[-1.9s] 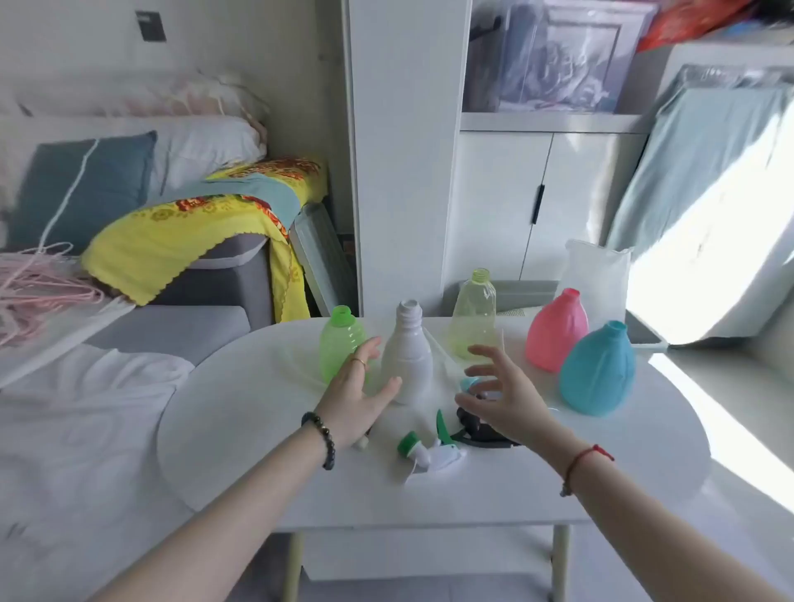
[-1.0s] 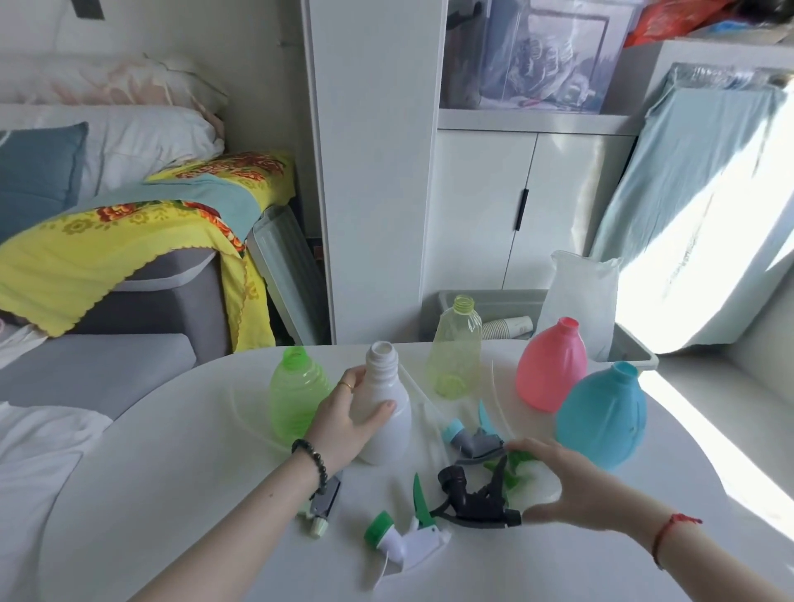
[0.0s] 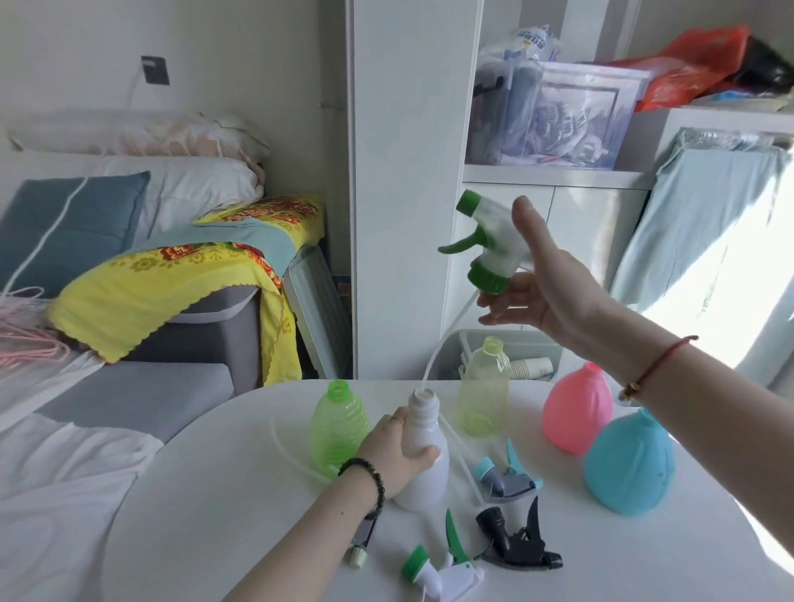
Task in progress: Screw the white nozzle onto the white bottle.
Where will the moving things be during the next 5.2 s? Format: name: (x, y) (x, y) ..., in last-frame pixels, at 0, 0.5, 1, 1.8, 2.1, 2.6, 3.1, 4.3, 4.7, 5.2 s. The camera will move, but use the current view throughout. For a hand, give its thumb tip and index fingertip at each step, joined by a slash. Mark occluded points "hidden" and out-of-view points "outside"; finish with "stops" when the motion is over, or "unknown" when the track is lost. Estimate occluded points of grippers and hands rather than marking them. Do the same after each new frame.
white spray nozzle with green tip and collar: (495, 236) (429, 356) (426, 365) (429, 360) (429, 361) (430, 363) (432, 364) (435, 365) stops
left hand: (437, 444)/(418, 416) (437, 443)/(417, 415) (436, 446)/(414, 423) (449, 369)/(454, 337) (450, 376)/(456, 340) (452, 378)/(457, 341) (457, 380)/(461, 343) (464, 376)/(454, 334) (435, 451)/(408, 400) (440, 462)/(420, 418)
right hand: (515, 198)/(472, 282) (416, 388)/(424, 395) (404, 398)/(419, 389) (399, 398)/(431, 393) (406, 398)/(421, 392) (404, 400)/(429, 390) (404, 401)/(417, 386) (413, 407)/(418, 387) (415, 414)/(434, 402) (415, 416)/(429, 391)

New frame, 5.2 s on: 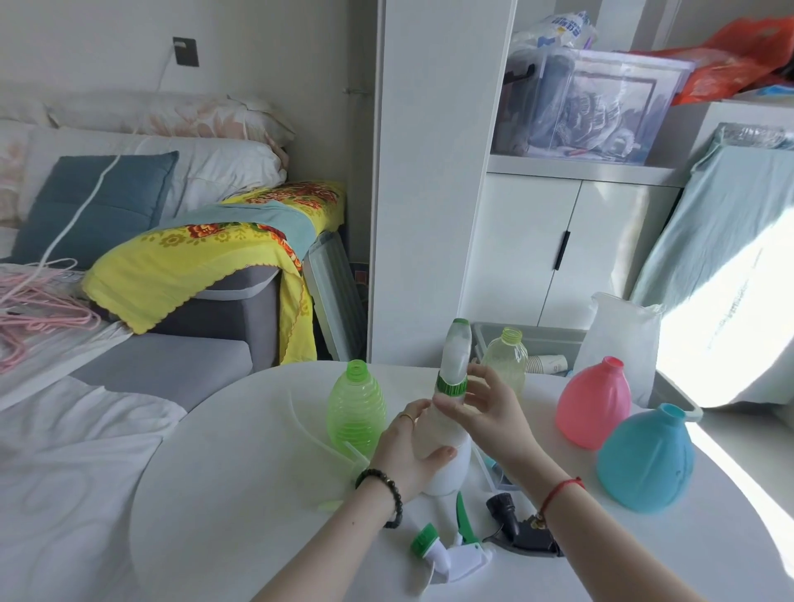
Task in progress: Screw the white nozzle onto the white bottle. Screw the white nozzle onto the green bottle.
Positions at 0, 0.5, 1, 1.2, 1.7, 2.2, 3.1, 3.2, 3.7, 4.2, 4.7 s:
white plastic bottle: (443, 447) (443, 447) (442, 447) (443, 447) (342, 268) (311, 357) stops
white spray nozzle with green tip and collar: (455, 354) (457, 356) (458, 357) (459, 356) (369, 150) (320, 285) (313, 285) stops
green ribbed bottle: (356, 410) (356, 410) (356, 410) (356, 410) (356, 410) (356, 410) (387, 390) (406, 397) (426, 445) stops
white spray nozzle with dark green trigger: (457, 557) (457, 557) (457, 557) (457, 557) (457, 557) (457, 557) (457, 557) (457, 557) (457, 557) (461, 513) (510, 283)
left hand: (454, 446)/(435, 402) (453, 446)/(434, 403) (456, 448)/(435, 407) (456, 449)/(434, 405) (366, 270)/(347, 230) (323, 350)/(309, 324) (405, 400)/(387, 349) (425, 406)/(406, 353) (444, 459)/(425, 395) (436, 461)/(416, 395) (436, 461)/(417, 398)
right hand: (432, 398)/(447, 375) (440, 388)/(455, 374) (434, 386)/(448, 377) (439, 389)/(438, 385) (347, 192)/(355, 187) (310, 331)/(315, 313) (375, 377)/(382, 353) (394, 380)/(404, 356) (453, 449)/(464, 418) (459, 524)/(441, 493) (497, 278)/(498, 289)

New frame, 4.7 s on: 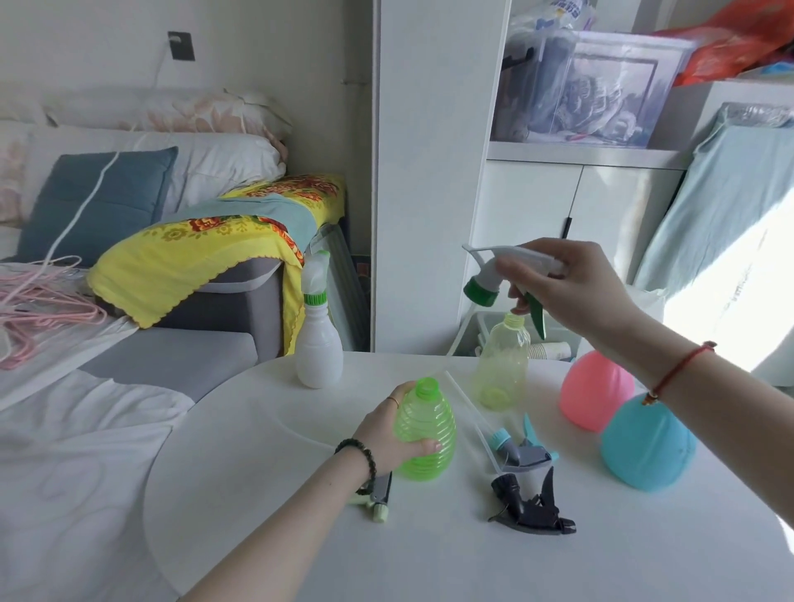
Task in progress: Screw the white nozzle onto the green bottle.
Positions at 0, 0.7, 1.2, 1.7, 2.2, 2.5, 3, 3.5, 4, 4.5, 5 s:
white spray nozzle with dark green trigger: (511, 264) (477, 276) (494, 256) (441, 352) (442, 357) (439, 362) stops
right hand: (498, 258)/(498, 270) (463, 269)/(465, 283) (481, 255)/(484, 266) (424, 365)/(430, 366) (423, 388)/(428, 366) (416, 391)/(427, 363) (410, 391)/(427, 386) (412, 389)/(432, 384) (415, 391)/(437, 389) (416, 391)/(424, 379) (436, 372)/(415, 376)

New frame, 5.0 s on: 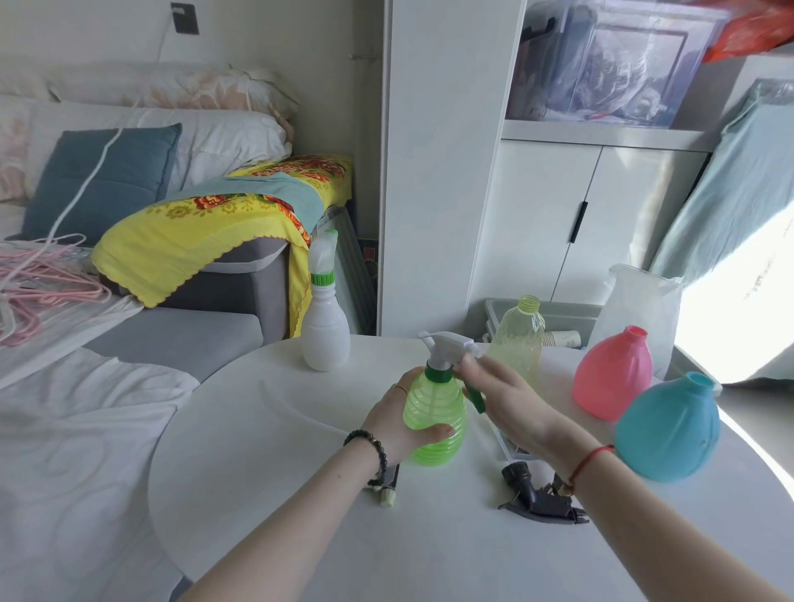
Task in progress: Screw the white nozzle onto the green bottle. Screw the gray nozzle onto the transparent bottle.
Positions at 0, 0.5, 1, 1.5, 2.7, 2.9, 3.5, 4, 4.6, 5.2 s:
green ribbed bottle: (434, 416) (436, 418) (438, 415) (456, 408) (384, 299) (404, 298) (429, 353) stops
white spray nozzle with dark green trigger: (449, 348) (432, 349) (435, 348) (449, 348) (389, 270) (396, 271) (405, 275) stops
transparent yellowish bottle: (516, 341) (516, 341) (516, 341) (516, 341) (516, 341) (516, 341) (461, 386) (447, 419) stops
gray spray nozzle with pale green trigger: (387, 480) (387, 480) (387, 480) (387, 480) (387, 480) (387, 480) (382, 470) (340, 260) (387, 183) (452, 279)
left hand: (455, 425)/(432, 368) (453, 424)/(431, 368) (454, 425)/(427, 363) (452, 425)/(429, 357) (379, 355)/(365, 319) (394, 361)/(387, 325) (386, 518)/(403, 437) (356, 260)/(369, 239) (365, 137)/(420, 153) (460, 254)/(482, 257)
right hand: (449, 355)/(427, 359) (419, 381)/(440, 360) (432, 374)/(428, 370) (435, 377)/(448, 362) (436, 316)/(456, 276) (503, 325)/(560, 283) (445, 394)/(478, 344) (426, 430)/(463, 376) (428, 424)/(466, 371) (427, 424)/(465, 371)

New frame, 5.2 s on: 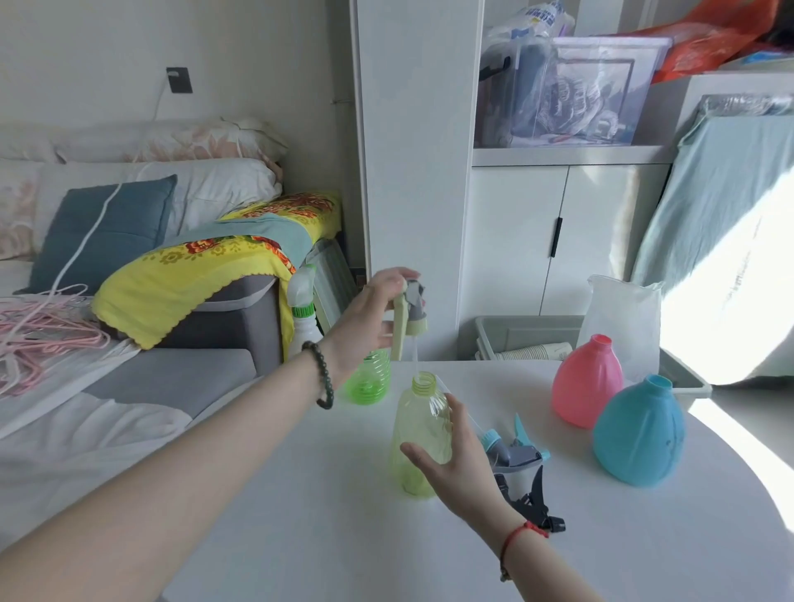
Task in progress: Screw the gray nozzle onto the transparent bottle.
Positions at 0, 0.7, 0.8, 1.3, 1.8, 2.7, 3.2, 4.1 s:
gray spray nozzle with pale green trigger: (412, 304) (422, 352) stops
left hand: (407, 282)/(429, 283) (431, 348)/(441, 339) (431, 352)/(436, 339) (421, 358)/(432, 346) (429, 359)/(440, 351) stops
right hand: (401, 443)/(437, 389) (400, 444)/(438, 390) (401, 443)/(437, 390) (410, 395)/(428, 360) (401, 387)/(419, 379) (398, 392)/(424, 376) (415, 392)/(411, 379) (411, 387)/(422, 365)

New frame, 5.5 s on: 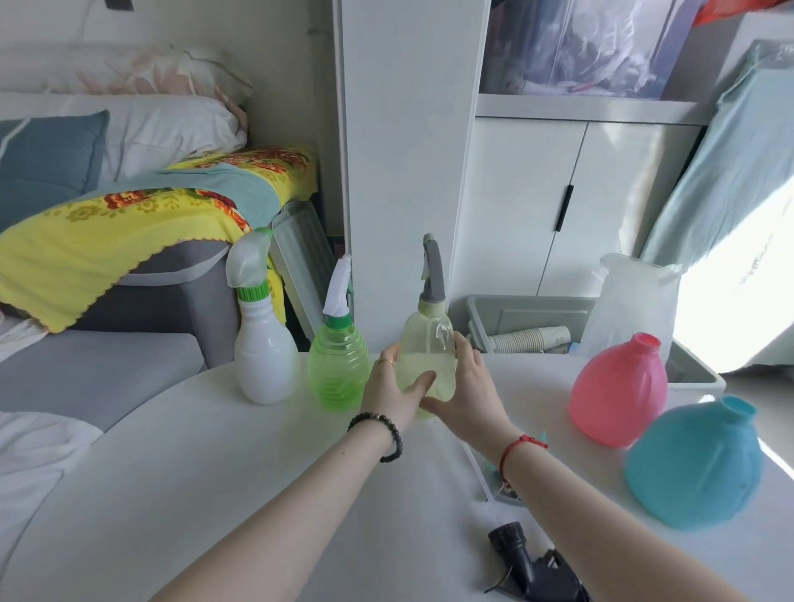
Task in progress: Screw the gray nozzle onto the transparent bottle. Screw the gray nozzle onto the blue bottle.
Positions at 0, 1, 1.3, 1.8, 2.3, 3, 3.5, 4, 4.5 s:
blue plastic bottle: (695, 464) (719, 441) (586, 364) (397, 497) (400, 497) (400, 495) (398, 498) (403, 491) (402, 492)
gray spray nozzle with blue trigger: (515, 482) (515, 482) (515, 482) (519, 484) (553, 403) (425, 382) (415, 403) (413, 411) (415, 411)
left hand: (434, 370)/(404, 341) (737, 503)/(690, 408) (625, 414)/(556, 307) (431, 534)/(393, 431) (433, 532)/(399, 433) (432, 531)/(397, 426) (430, 528)/(391, 432) (432, 530)/(390, 422) (430, 528)/(389, 424)
right hand: (420, 393)/(452, 330) (673, 461)/(735, 404) (578, 404)/(627, 342) (527, 487)/(505, 428) (533, 400)/(529, 391) (415, 384)/(411, 378) (398, 420)/(433, 406) (392, 408)/(429, 401) (423, 366)/(374, 397)

